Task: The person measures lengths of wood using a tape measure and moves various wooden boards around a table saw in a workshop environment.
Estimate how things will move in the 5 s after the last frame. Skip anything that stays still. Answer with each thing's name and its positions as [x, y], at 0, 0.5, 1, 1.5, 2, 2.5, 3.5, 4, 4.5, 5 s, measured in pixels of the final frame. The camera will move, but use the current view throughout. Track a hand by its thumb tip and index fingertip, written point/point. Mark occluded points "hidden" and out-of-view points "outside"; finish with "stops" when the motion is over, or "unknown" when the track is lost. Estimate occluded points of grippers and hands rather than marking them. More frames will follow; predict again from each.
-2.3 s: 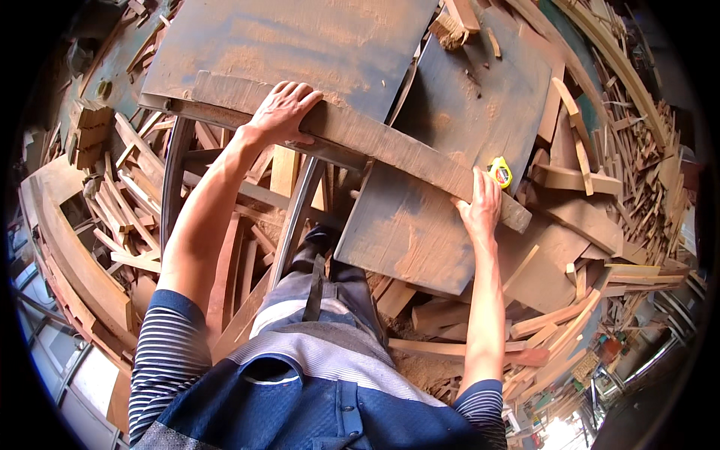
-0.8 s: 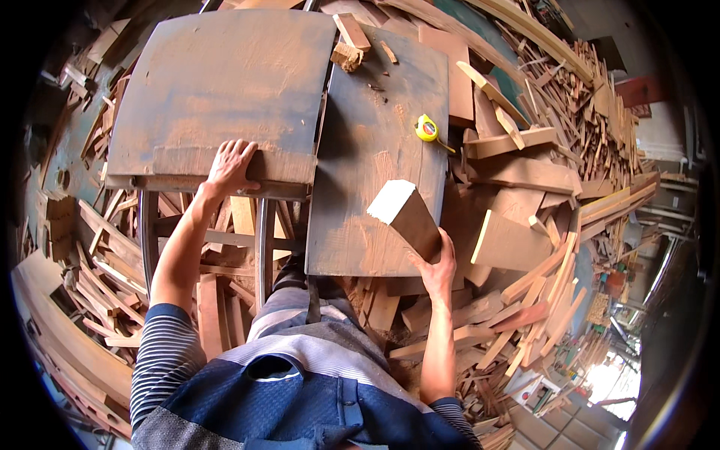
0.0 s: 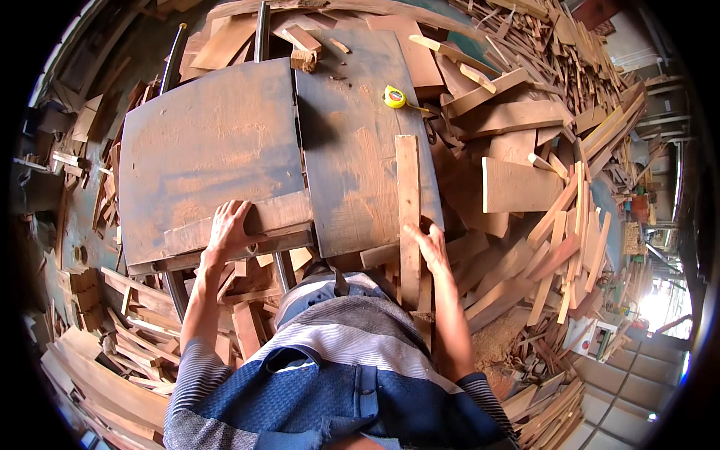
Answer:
brown wooden beam piece: [238, 224] [341, 170] [384, 209] [383, 206] [393, 179] [366, 171] [376, 186] [399, 199] [507, 334] [500, 334]
brown wooden beam piece: [408, 219] [403, 210] [430, 240] [417, 221] [411, 190] [375, 178] [389, 192] [411, 210] [502, 341] [494, 348]
sliding metal saw table: [214, 161] [234, 167] stops
left hand: [263, 239]/[250, 203] [356, 205]/[337, 164] [397, 178]/[382, 185] [391, 216]/[381, 211] [404, 243]/[379, 210] [380, 200]/[360, 172] [397, 209]/[374, 179] [424, 225]/[400, 185] [489, 342]/[501, 323] [483, 357]/[493, 328]
right hand: [405, 227]/[419, 233] [403, 208]/[418, 204] [435, 233]/[435, 233] [426, 213]/[420, 212] [410, 235]/[407, 232] [383, 343]/[378, 345] [333, 336]/[339, 332] [374, 345]/[373, 345] [457, 364]/[454, 337] [453, 375]/[454, 349]

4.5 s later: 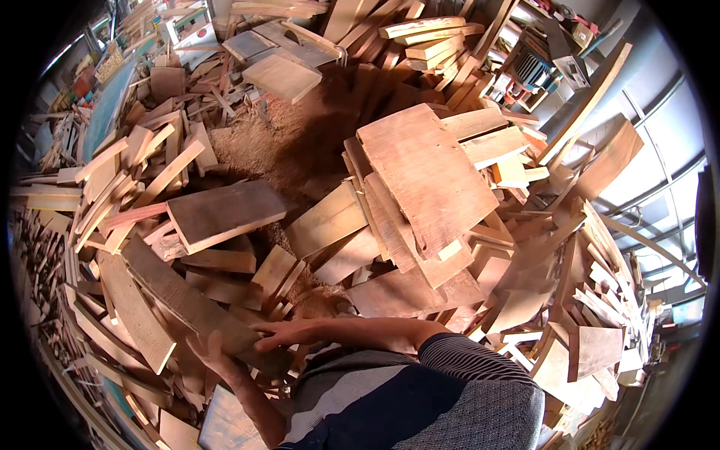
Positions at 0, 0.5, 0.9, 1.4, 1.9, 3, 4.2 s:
brown wooden beam piece: [193, 313] [202, 311] [205, 368] [219, 301] [382, 212] hidden hidden
brown wooden beam piece: [202, 304] [214, 299] [208, 352] [230, 288] [394, 209] hidden hidden
left hand: [215, 336]/[196, 324] [228, 319]/[207, 314] [214, 360]/[211, 363] [239, 327]/[242, 315] [299, 314]/[298, 314] [292, 343]/[285, 339] [230, 374]/[225, 373]
right hand: [258, 347]/[250, 329] [269, 335]/[257, 322] [248, 358]/[247, 359] [274, 328]/[267, 317] [405, 273]/[411, 247] [497, 220]/[493, 220] [291, 298]/[292, 295]

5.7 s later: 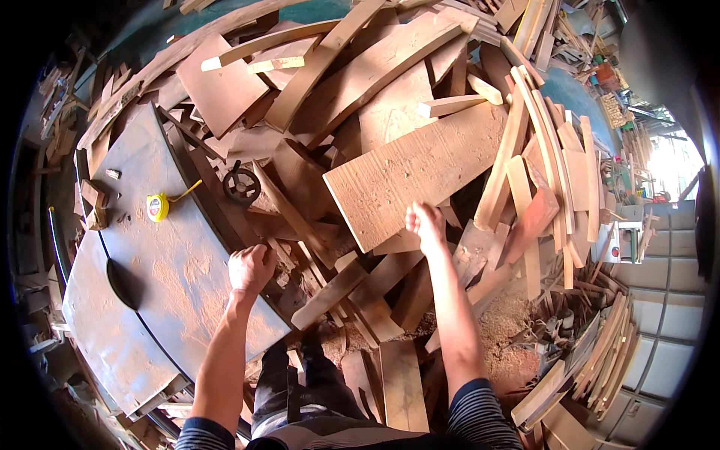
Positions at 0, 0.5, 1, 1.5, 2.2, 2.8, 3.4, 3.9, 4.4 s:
long pale wooden stick: [452, 106] [452, 106] [450, 102] [440, 107] [359, 291] [334, 319] [240, 309] [197, 380] [166, 370]
left hand: [274, 251]/[262, 259] [275, 261]/[263, 268] [276, 261]/[265, 268] [275, 262]/[264, 267] [305, 259]/[295, 254] [337, 356]/[343, 338] [228, 386]/[204, 362] [191, 405]/[183, 398] [160, 388]/[156, 379]
right hand: [416, 201]/[412, 208] [428, 111]/[425, 121] [431, 103]/[426, 112] [449, 132]/[437, 131] [341, 390]/[332, 380] [331, 429]/[345, 419] [313, 406]/[318, 389] [293, 391]/[295, 374] [269, 375]/[270, 358]

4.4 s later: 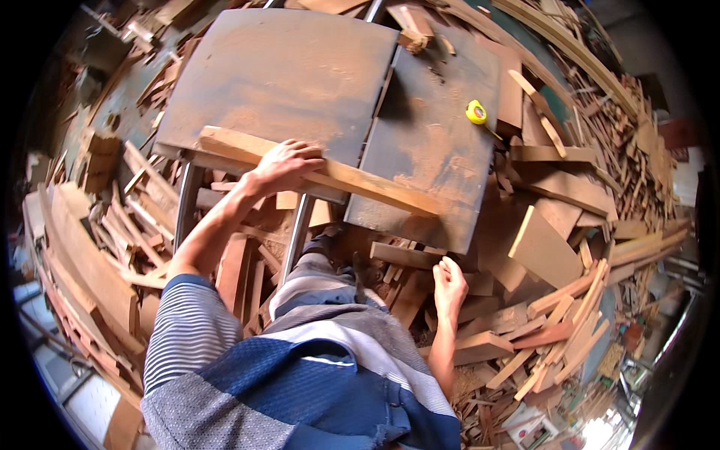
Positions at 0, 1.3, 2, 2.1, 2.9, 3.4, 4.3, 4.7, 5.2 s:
yellow tape measure: [476, 111] [463, 196] [386, 250] [429, 257] [449, 225] [377, 253] [386, 263] [374, 263] [398, 298]
long pale wooden stick: [321, 170] [322, 176] [328, 175] [328, 175] [328, 175] [328, 175] [279, 143] [104, 158] hidden
left hand: [310, 173]/[324, 166] [335, 181]/[332, 164] [305, 185]/[305, 182] [245, 136]/[243, 135] [229, 124]/[224, 122] [272, 138]/[270, 128] [229, 168]/[221, 152] [125, 201]/[123, 203] [366, 259]/[374, 248]
right hand: [438, 266]/[446, 257] [472, 201]/[469, 191] [388, 266]/[393, 239] [430, 269]/[433, 244] [445, 244]/[446, 221] [376, 267]/[379, 247] [405, 273]/[401, 246] [386, 273]/[384, 250] [379, 300]/[392, 281]

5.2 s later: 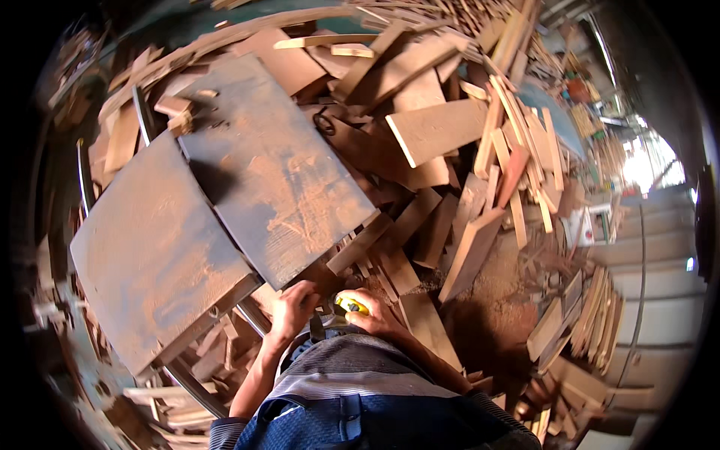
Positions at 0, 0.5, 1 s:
yellow tape measure: [351, 305] [396, 303] [417, 365]
left hand: [312, 299]/[307, 286] [363, 276]/[362, 263] [364, 276]/[360, 264]
right hand: [348, 316]/[341, 293] [391, 304]/[392, 290] [410, 349]/[403, 347]

